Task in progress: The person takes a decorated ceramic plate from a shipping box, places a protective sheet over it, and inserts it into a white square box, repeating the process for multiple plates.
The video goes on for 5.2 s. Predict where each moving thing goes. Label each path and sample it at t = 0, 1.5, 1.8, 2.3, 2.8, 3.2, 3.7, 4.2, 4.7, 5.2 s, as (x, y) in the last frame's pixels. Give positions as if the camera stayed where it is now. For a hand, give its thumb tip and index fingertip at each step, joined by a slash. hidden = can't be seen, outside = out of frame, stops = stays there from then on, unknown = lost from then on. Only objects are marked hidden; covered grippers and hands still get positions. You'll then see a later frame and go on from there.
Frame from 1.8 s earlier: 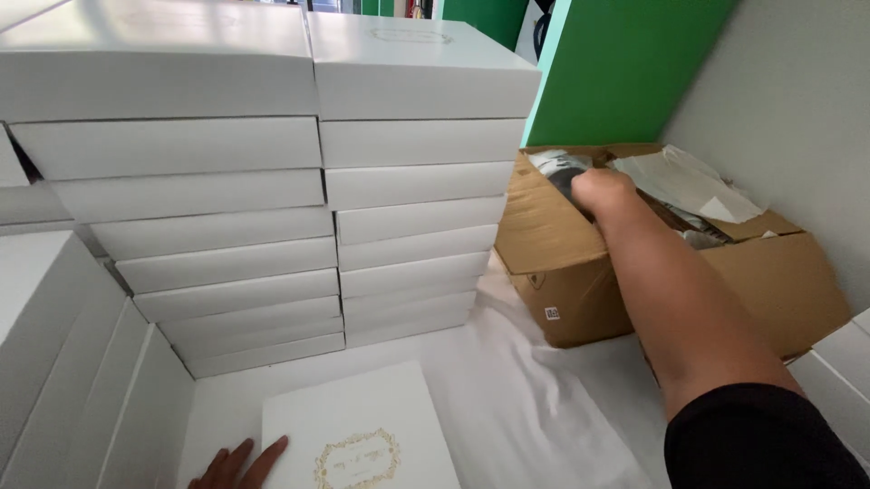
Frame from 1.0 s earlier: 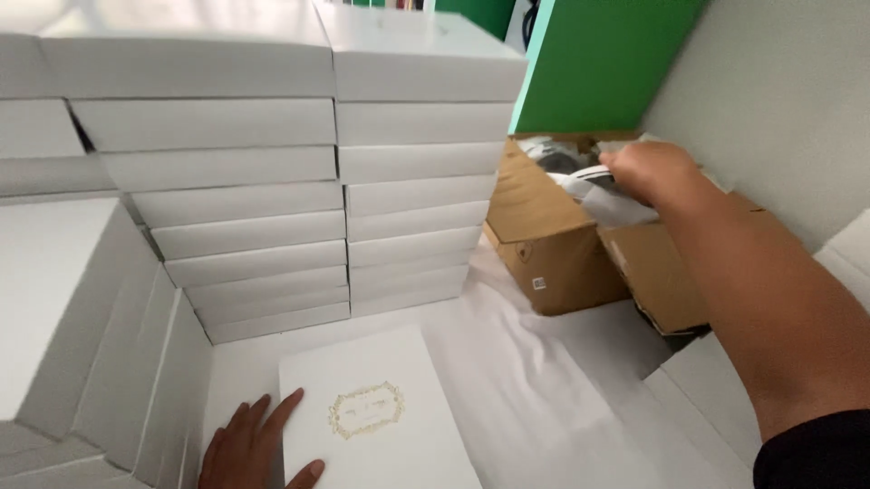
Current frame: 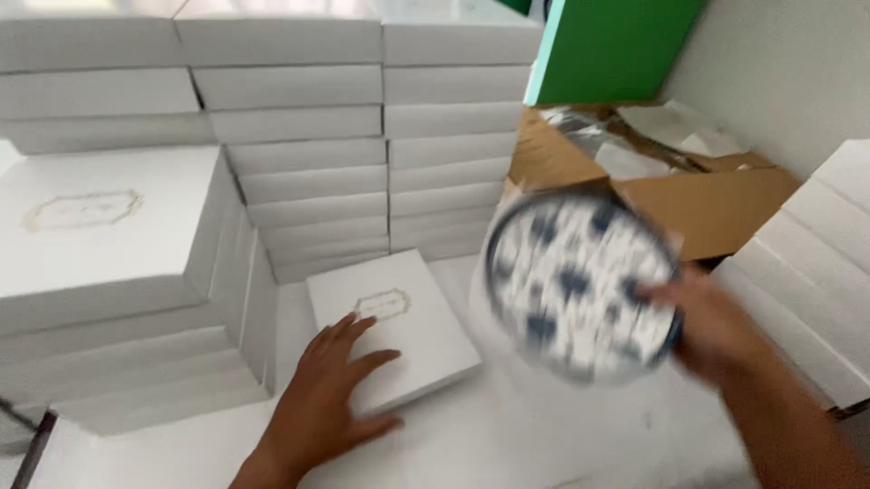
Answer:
blue floral ceramic plate: (582, 285) (484, 460) (511, 408) (570, 352) (550, 340) (560, 346) stops
translucent protective sheet: (574, 293) (474, 473) (445, 484) (470, 477) (463, 463) (468, 435) (496, 420) (481, 469) stops
left hand: (394, 408)/(389, 350) (408, 455)/(381, 453) (401, 472)/(387, 457) (402, 417)/(377, 435) (398, 397)/(393, 404) (385, 378)/(385, 382) outside outside outside/(450, 408) outside/(422, 410)
right hand: (631, 291)/(623, 267) (492, 379)/(508, 393) (539, 341)/(547, 365) (618, 336)/(608, 341) (595, 332)/(609, 321) (531, 371)/(530, 375) (570, 482)/(586, 488) outside (471, 465)/(470, 396) (490, 485)/(499, 381)

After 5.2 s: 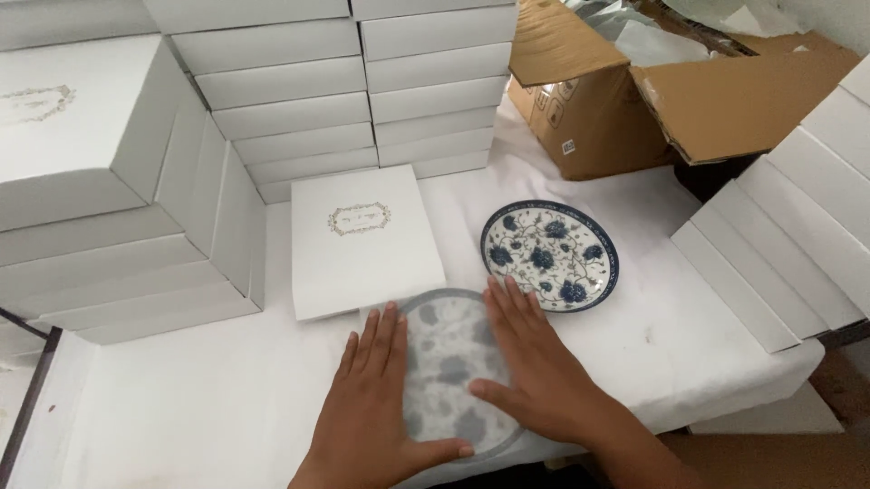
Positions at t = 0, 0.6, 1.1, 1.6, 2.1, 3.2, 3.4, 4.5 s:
blue floral ceramic plate: (549, 255) (551, 252) (561, 244) (467, 357) (461, 369) (545, 280) (542, 282) (547, 321)
translucent protective sheet: (450, 372) (457, 379) (457, 379) (457, 379) (457, 379) (550, 293) (549, 295) hidden
white square box with gold emblem: (364, 239) (364, 239) (364, 239) (364, 239) (364, 239) (369, 239) (372, 238) (378, 337)
left hand: (475, 451)/(401, 316) (352, 384)/(351, 414) (374, 390)/(363, 411) (375, 391)/(365, 409) (373, 389)/(367, 404) (327, 323)/(328, 253) (325, 315)/(337, 270) (309, 378)/(322, 391)
right hand: (468, 385)/(485, 289) (605, 267)/(600, 254) (636, 264)/(626, 233) (544, 336)/(523, 311) (527, 353)/(516, 310) (594, 282)/(585, 280) (588, 265)/(606, 267) (470, 310)/(484, 263)

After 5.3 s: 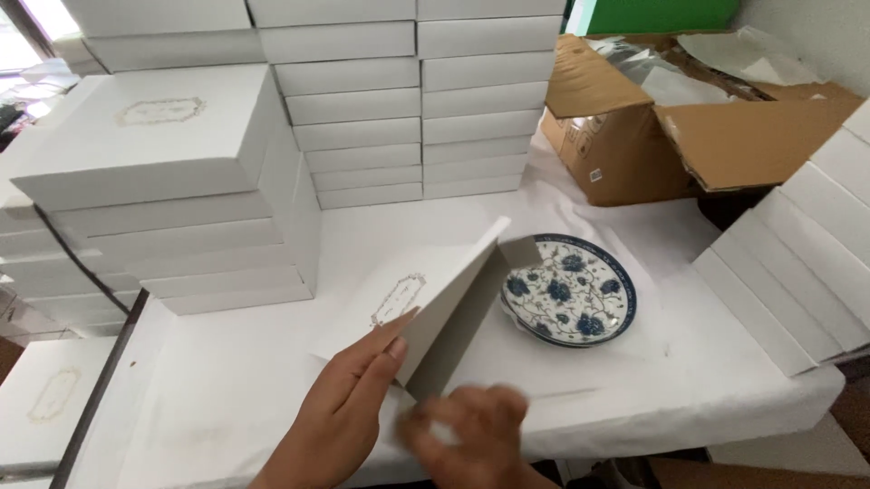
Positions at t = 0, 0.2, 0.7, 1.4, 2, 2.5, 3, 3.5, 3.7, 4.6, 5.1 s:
blue floral ceramic plate: (567, 289) (567, 289) (572, 288) (590, 321) (582, 344) (594, 341) hidden hidden hidden hidden hidden
blue floral ceramic plate: hidden hidden hidden hidden hidden hidden hidden hidden hidden (416, 250) (406, 233)
translucent protective sheet: hidden hidden (578, 302) (588, 341) (584, 373) (592, 382) hidden hidden hidden hidden hidden
white square box with gold emblem: (415, 312) (416, 310) (418, 306) (425, 292) (470, 318) (472, 325) (475, 318) (469, 306) (460, 294) (427, 270) (416, 257)
left hand: (398, 344)/(429, 309) (403, 344)/(434, 306) (418, 343)/(432, 293) (467, 338)/(472, 289) (545, 428)/(535, 341) (408, 301)/(404, 277) (415, 317)/(399, 280) (410, 317)/(385, 275) (396, 309)/(384, 278) (320, 290)/(331, 303) (342, 243)/(315, 196)
right hand: (429, 436)/(403, 429) (401, 439)/(386, 431) (628, 273)/(618, 287) (652, 317)/(665, 305) (606, 318)/(598, 306) (590, 310)/(586, 315) (574, 281)/(545, 279) (598, 265)/(536, 251) (650, 238)/(559, 228) (453, 292)/(460, 252) (437, 287)/(460, 254)

